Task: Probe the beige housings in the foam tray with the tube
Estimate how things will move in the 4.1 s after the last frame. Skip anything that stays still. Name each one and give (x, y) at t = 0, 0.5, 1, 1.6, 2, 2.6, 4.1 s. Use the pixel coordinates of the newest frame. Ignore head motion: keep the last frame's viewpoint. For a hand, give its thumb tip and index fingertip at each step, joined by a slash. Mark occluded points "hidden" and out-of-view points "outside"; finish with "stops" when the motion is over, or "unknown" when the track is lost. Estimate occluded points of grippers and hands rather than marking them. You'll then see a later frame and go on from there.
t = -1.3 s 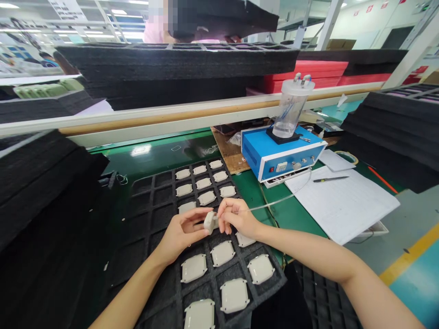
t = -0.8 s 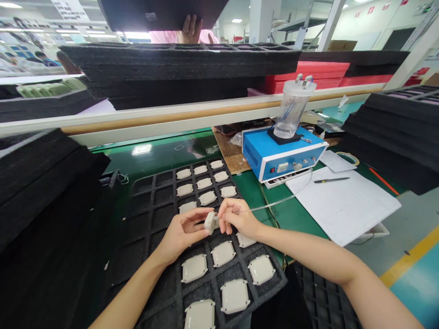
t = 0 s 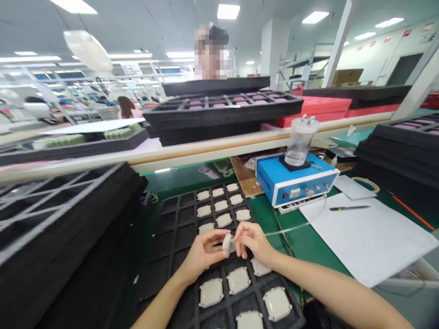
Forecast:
beige housing: (227, 244) (227, 246) (226, 243) (224, 236) (183, 324) outside outside
clear probe tube: (288, 229) (285, 232) (290, 228) (296, 234) (290, 234) (287, 234) (298, 230)
left hand: (229, 254)/(231, 234) (227, 255)/(229, 234) (230, 253)/(231, 233) (222, 235)/(228, 227) (185, 314)/(194, 301) outside unknown
right hand: (237, 240)/(236, 240) (234, 238)/(234, 239) (240, 239)/(237, 238) (246, 230)/(246, 231) (244, 234)/(244, 235) (240, 236)/(241, 238) (241, 236)/(240, 237)

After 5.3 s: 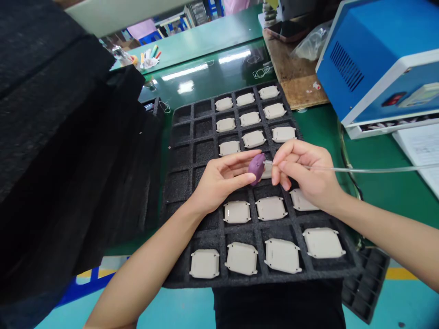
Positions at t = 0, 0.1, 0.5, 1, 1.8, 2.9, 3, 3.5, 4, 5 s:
clear probe tube: (367, 171) (364, 170) (361, 171) (358, 171) (372, 171) (412, 167) (404, 166) (395, 165) (403, 166) (385, 164)
right hand: (275, 162)/(279, 168) (274, 161)/(278, 168) (274, 162)/(278, 167) (275, 163)/(278, 167) (278, 164)/(280, 167) (277, 168)/(275, 168) stops

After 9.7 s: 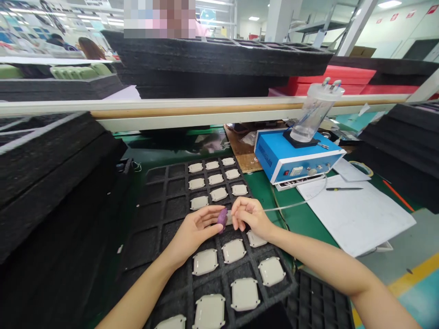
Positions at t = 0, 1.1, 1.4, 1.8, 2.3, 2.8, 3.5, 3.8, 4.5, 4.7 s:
purple housing: (222, 218) (175, 283) (173, 283) (156, 190) outside (148, 37) (152, 43) stops
clear probe tube: (288, 207) (288, 212) (298, 210) (300, 206) (296, 204) (294, 204) (283, 209) (277, 211) (300, 203) (299, 205)
left hand: (226, 226)/(226, 210) (178, 281)/(184, 273) (174, 298)/(177, 274) unknown
right hand: (235, 215)/(234, 216) (237, 215)/(237, 217) (236, 216)/(236, 218) (235, 211)/(234, 214) (232, 207)/(232, 212) (233, 208)/(232, 212) (232, 213)/(234, 218) (230, 213)/(232, 219) (235, 218)/(234, 219) (236, 216)/(235, 217)

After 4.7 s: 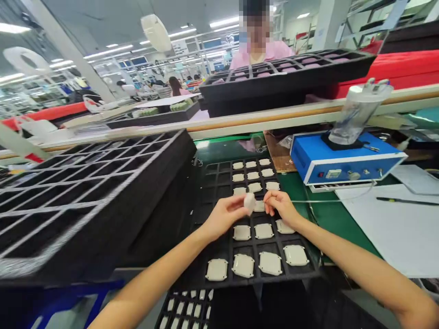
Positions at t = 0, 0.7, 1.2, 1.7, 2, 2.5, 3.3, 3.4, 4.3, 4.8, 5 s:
beige housing: (250, 203) (243, 201) (255, 198) (252, 197) (254, 195) (256, 200) stops
clear probe tube: (326, 201) (313, 199) (316, 202) (316, 203) (315, 202) (312, 200) (312, 202) (311, 202) (295, 202) (295, 202) (300, 201)
left hand: (251, 214)/(255, 200) (248, 201)/(252, 194) (256, 202)/(256, 205) (254, 191)/(258, 187) (254, 193)/(258, 188) (259, 195)/(260, 193) (259, 207)/(258, 194) (259, 209)/(258, 196) stops

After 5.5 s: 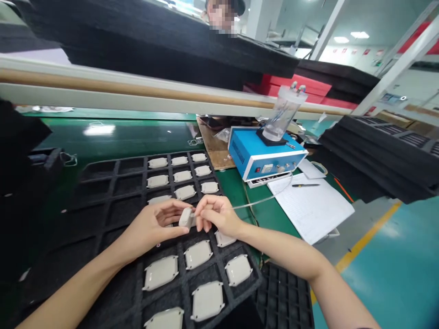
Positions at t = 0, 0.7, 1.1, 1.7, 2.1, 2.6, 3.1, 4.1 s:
left hand: (192, 229)/(194, 212) (190, 232)/(191, 213) (190, 238)/(190, 214) (190, 235)/(189, 215) stops

